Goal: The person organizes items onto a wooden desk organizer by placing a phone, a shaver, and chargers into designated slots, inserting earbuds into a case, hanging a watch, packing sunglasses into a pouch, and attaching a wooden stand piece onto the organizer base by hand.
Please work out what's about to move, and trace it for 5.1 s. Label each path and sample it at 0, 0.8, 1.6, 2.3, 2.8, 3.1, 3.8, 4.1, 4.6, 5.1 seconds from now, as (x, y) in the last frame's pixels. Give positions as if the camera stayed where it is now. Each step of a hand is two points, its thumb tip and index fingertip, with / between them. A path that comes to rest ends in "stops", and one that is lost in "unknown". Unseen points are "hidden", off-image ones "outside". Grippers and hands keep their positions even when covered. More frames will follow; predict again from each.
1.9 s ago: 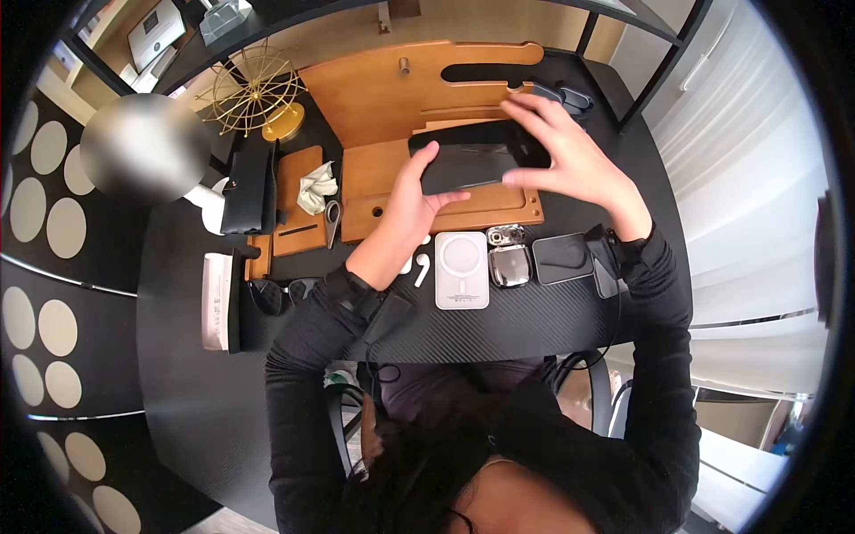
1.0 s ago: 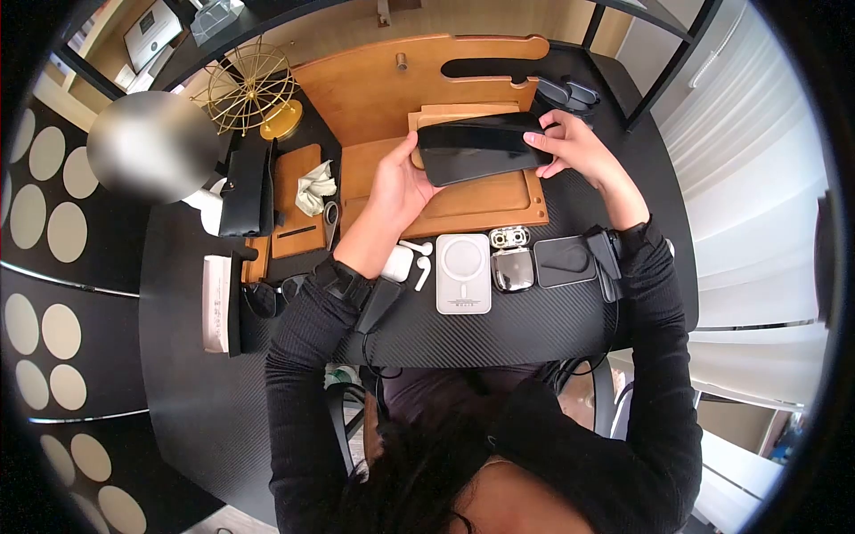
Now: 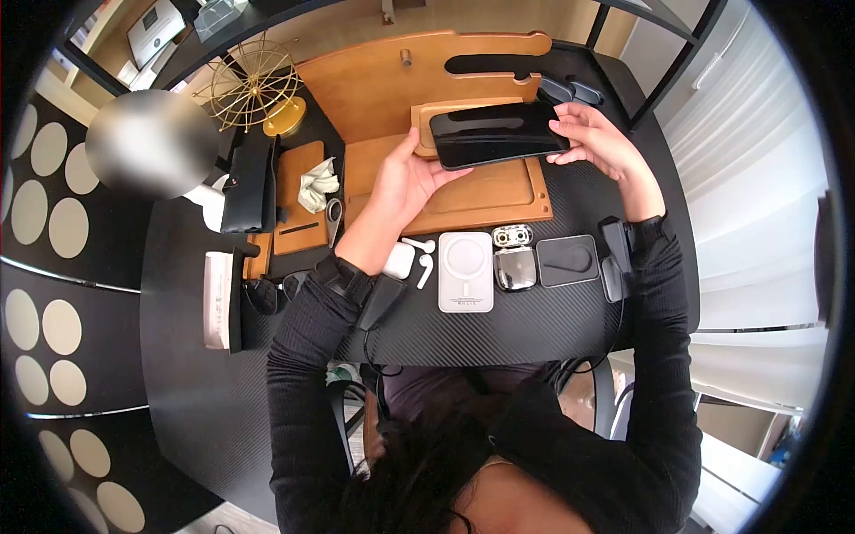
black smartphone: (500, 133) (503, 104) (484, 125) stops
silver tin lid: hidden hidden (624, 274) (624, 274) (625, 261) (567, 257) (508, 178) (483, 167) (493, 166) (493, 166)
metal tin with black insert: (566, 260) (566, 260) (566, 260) (566, 260) (566, 260) (563, 260) (508, 182) (483, 170) (493, 174) (493, 174)
left hand: (416, 124)/(445, 123) (441, 145)/(448, 123) (495, 198)/(504, 198) (483, 234)/(487, 210) (483, 239)/(486, 210) (480, 242)/(486, 211) (478, 252)/(483, 218) (478, 255)/(482, 221) (506, 303)/(516, 253) (509, 300)/(516, 251)
right hand: (548, 120)/(550, 115) (563, 103)/(554, 99) (657, 220)/(657, 192) (648, 264)/(650, 217) (628, 292)/(614, 243) (575, 286)/(554, 241) (522, 207)/(511, 182) (503, 189)/(483, 162) (530, 253)/(522, 234) (540, 246)/(531, 228)

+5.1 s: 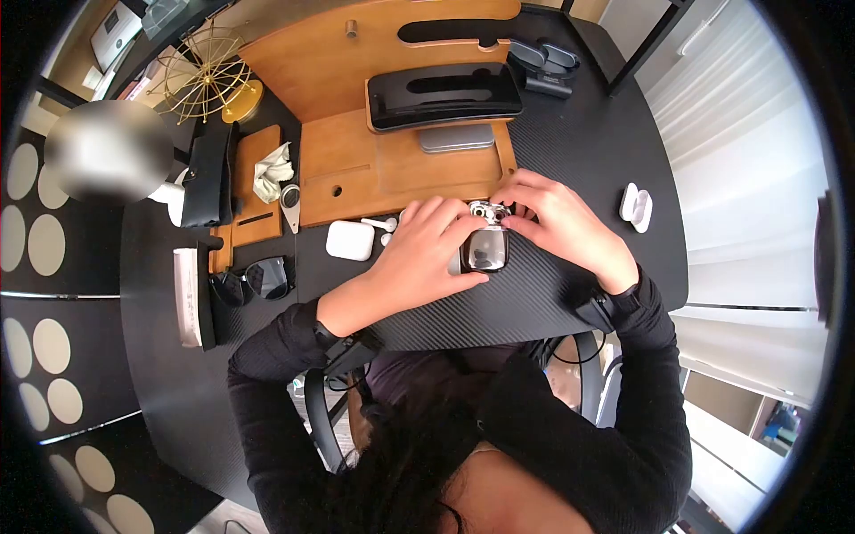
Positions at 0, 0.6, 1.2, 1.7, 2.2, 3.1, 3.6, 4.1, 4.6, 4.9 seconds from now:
shiny compact shaver: (486, 242) (486, 245) (486, 244) (461, 220) (390, 153) (467, 191) (490, 181) (484, 167) stops
rounded white earbud case: (636, 207) (636, 207) (636, 207) (625, 217) (618, 215) (620, 211) (618, 211) (613, 212) (464, 261) (445, 259)
left hand: (478, 282)/(483, 229) (478, 278)/(486, 218) (478, 278)/(489, 218) (455, 256)/(458, 194) (395, 182)/(364, 116) (477, 221)/(447, 176) (506, 216)/(453, 190) (470, 199)/(427, 193) (364, 264)/(374, 219) (369, 271)/(375, 224)
right hand: (510, 222)/(499, 202) (512, 224)/(497, 212) (635, 224)/(619, 165) (625, 244)/(607, 199) (619, 241)/(600, 197) (618, 236)/(601, 194) (616, 235)/(598, 193) (610, 235)/(593, 194) (489, 281)/(473, 235) (485, 244)/(482, 213)

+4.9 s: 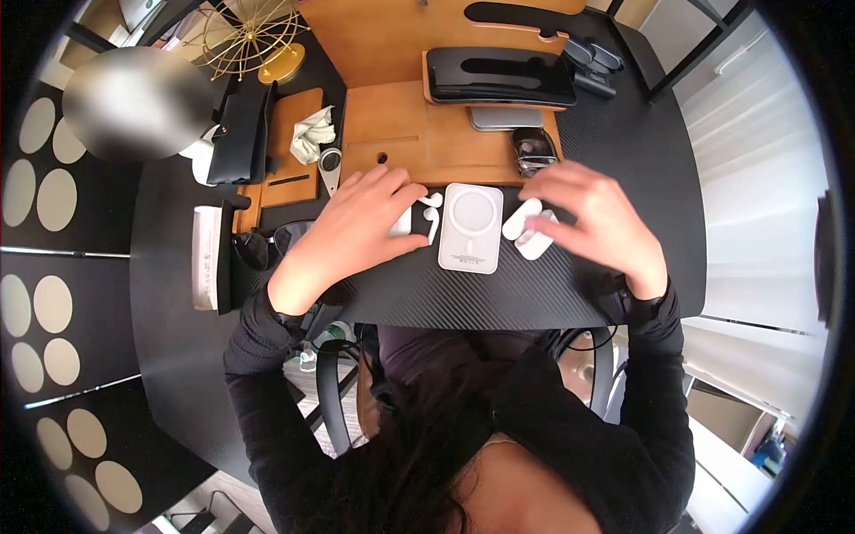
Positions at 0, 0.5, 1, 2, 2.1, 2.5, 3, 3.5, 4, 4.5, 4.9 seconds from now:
square white earbud case: (399, 220) (386, 218) (368, 205) (347, 194) (356, 201) (385, 227) (389, 232) (383, 231) (387, 236) (391, 247) (380, 224)
white earbud: (432, 223) (432, 223) (416, 228) (404, 211) (406, 190) (409, 216) (416, 229) (401, 228) (411, 223) (404, 236) (404, 217)
white earbud: (432, 200) (432, 200) (424, 195) (409, 184) (414, 159) (412, 190) (422, 201) (409, 203) (418, 190) (403, 204) (413, 185)
left hand: (412, 242)/(424, 194) (387, 241)/(397, 192) (376, 212)/(399, 179) (383, 212)/(372, 160) (390, 219)/(376, 160) (418, 255)/(410, 185) (426, 261)/(415, 182) (425, 258)/(402, 163) (424, 263)/(408, 168) (426, 277)/(418, 178) (419, 250)/(390, 156)
right hand: (535, 225)/(534, 195) (484, 229)/(486, 212) (433, 218)/(422, 209) (435, 213)/(425, 204) (439, 195)/(424, 177) (449, 222)/(422, 205) (459, 236)/(436, 217) (432, 240)/(422, 222) (430, 224)/(435, 209) (430, 234)/(411, 220) (422, 226)/(427, 209)

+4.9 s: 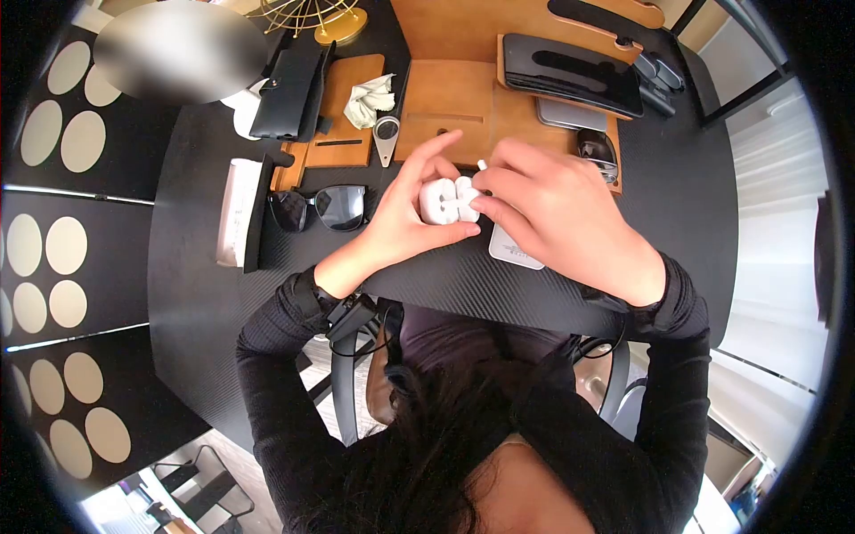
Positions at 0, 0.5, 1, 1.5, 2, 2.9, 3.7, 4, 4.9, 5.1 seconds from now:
square white earbud case: (446, 200) (441, 195) (442, 193) (447, 202) (452, 211) (457, 219) (460, 217) (458, 195) (501, 118) (495, 105)
rounded white earbud case: (598, 218) (598, 218) (598, 218) (598, 218) (598, 218) (598, 218) (598, 218) (598, 218) (594, 225) (579, 191)
white earbud: (468, 198) (459, 204) (465, 193) (458, 212) (459, 219) (456, 228) (456, 228) hidden hidden hidden
white earbud: (482, 166) (478, 172) (481, 162) hidden hidden (457, 206) (457, 207) hidden hidden hidden
left hand: (473, 235)/(457, 133) (471, 225)/(452, 129) (473, 224)/(449, 130) (471, 233)/(462, 137) (475, 248)/(478, 153) (478, 255)/(479, 159) (475, 254)/(480, 165) (460, 211)/(473, 178) (506, 152)/(493, 97) (506, 133)/(484, 89)
right hand: (488, 210)/(495, 194) (477, 208)/(484, 191) (481, 205)/(493, 191) (473, 223)/(486, 204) (481, 223)/(486, 213) (494, 220)/(479, 204) (498, 214)/(482, 194) (588, 211)/(584, 187) (582, 249)/(584, 221) (560, 216)/(562, 190)

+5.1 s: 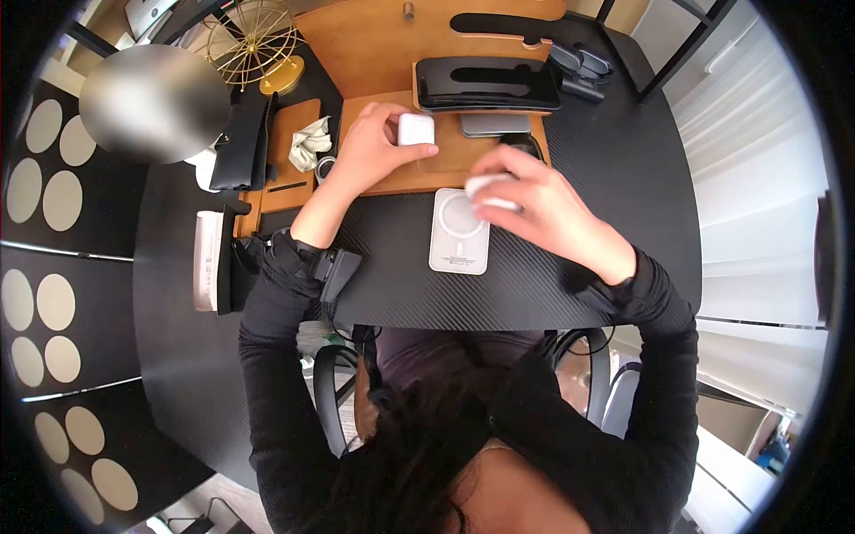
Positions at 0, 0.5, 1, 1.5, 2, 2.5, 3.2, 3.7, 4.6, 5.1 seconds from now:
square white earbud case: (415, 129) (412, 121) (430, 121) (435, 126) (440, 127) stops
rounded white earbud case: (492, 192) (434, 140) (441, 130) stops
white magnetic power bank: (460, 231) (460, 231) (460, 231) (460, 231) (460, 231) (460, 231) (431, 240) (439, 165) (444, 148) (444, 148)
black wristwatch: (580, 63) (580, 63) (572, 62) (578, 19) (551, 22) stops
dark sunglasses: (254, 251) (254, 251) (254, 251) (254, 251) (254, 251) (254, 251) (254, 251) (254, 251) (239, 240) (228, 150)
crumpled pale cleaning cloth: (310, 143) (310, 143) (310, 143) (310, 143) (310, 143) (310, 143) (310, 143) (310, 143) (302, 151) (312, 116)
left hand: (431, 153)/(409, 116) (427, 139)/(408, 101) (433, 140)/(414, 100) (438, 151)/(418, 91) (456, 120)/(423, 75) (443, 135)/(429, 87) (366, 172)/(357, 109) (224, 228)/(212, 205) (281, 246)/(279, 224) (258, 142)/(248, 105)
right hand: (486, 219)/(483, 195) (460, 155)/(454, 147) (578, 80)/(584, 60) (591, 34)/(581, 23) (580, 82)/(561, 51) (598, 86)/(591, 62) (465, 265)/(414, 212) (457, 191)/(442, 155) (294, 155)/(301, 152) (296, 151)/(300, 118)

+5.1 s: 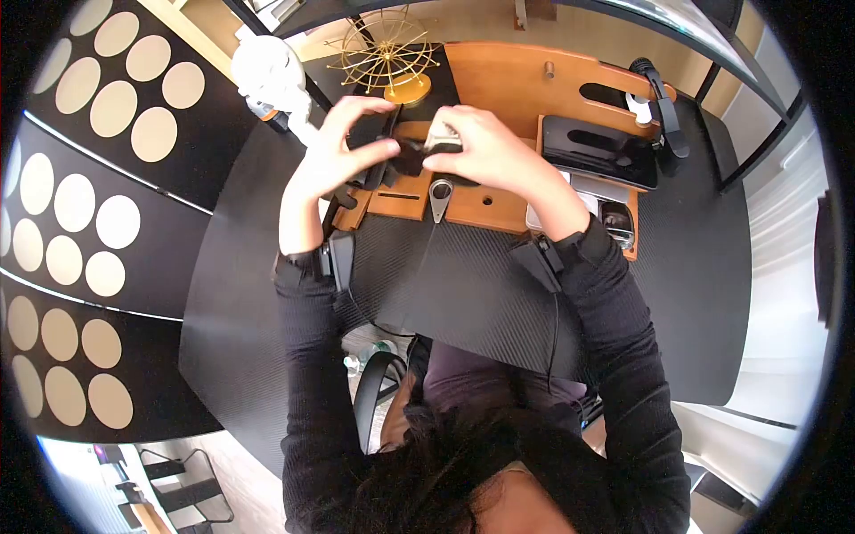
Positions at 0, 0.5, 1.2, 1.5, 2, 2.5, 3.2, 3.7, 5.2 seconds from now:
dark sunglasses: (412, 156) (409, 141) (429, 89) (427, 54) (404, 101) hidden hidden hidden hidden
crumpled pale cleaning cloth: (444, 139) (434, 120) (433, 121) (449, 74) (437, 105) (475, 101) (443, 127) hidden hidden
black leather glasses pouch: (369, 136) (370, 128) (381, 88) (388, 84) (377, 85) (432, 93) (417, 109) (404, 119) (490, 127)
left hand: (393, 149)/(390, 111) (373, 152)/(345, 109) (414, 136)/(337, 95) (425, 132)/(343, 93) (401, 141)/(323, 94) (483, 171)/(378, 90) (450, 167)/(441, 124) (398, 140)/(423, 121) (397, 217)/(377, 132)
right hand: (428, 168)/(435, 138) (423, 141)/(432, 122) (444, 118)/(445, 98) (452, 98)/(456, 61) (434, 136)/(440, 103) (457, 120)/(460, 102) (459, 132)/(442, 121) (507, 133)/(485, 76) (514, 105)/(529, 89)

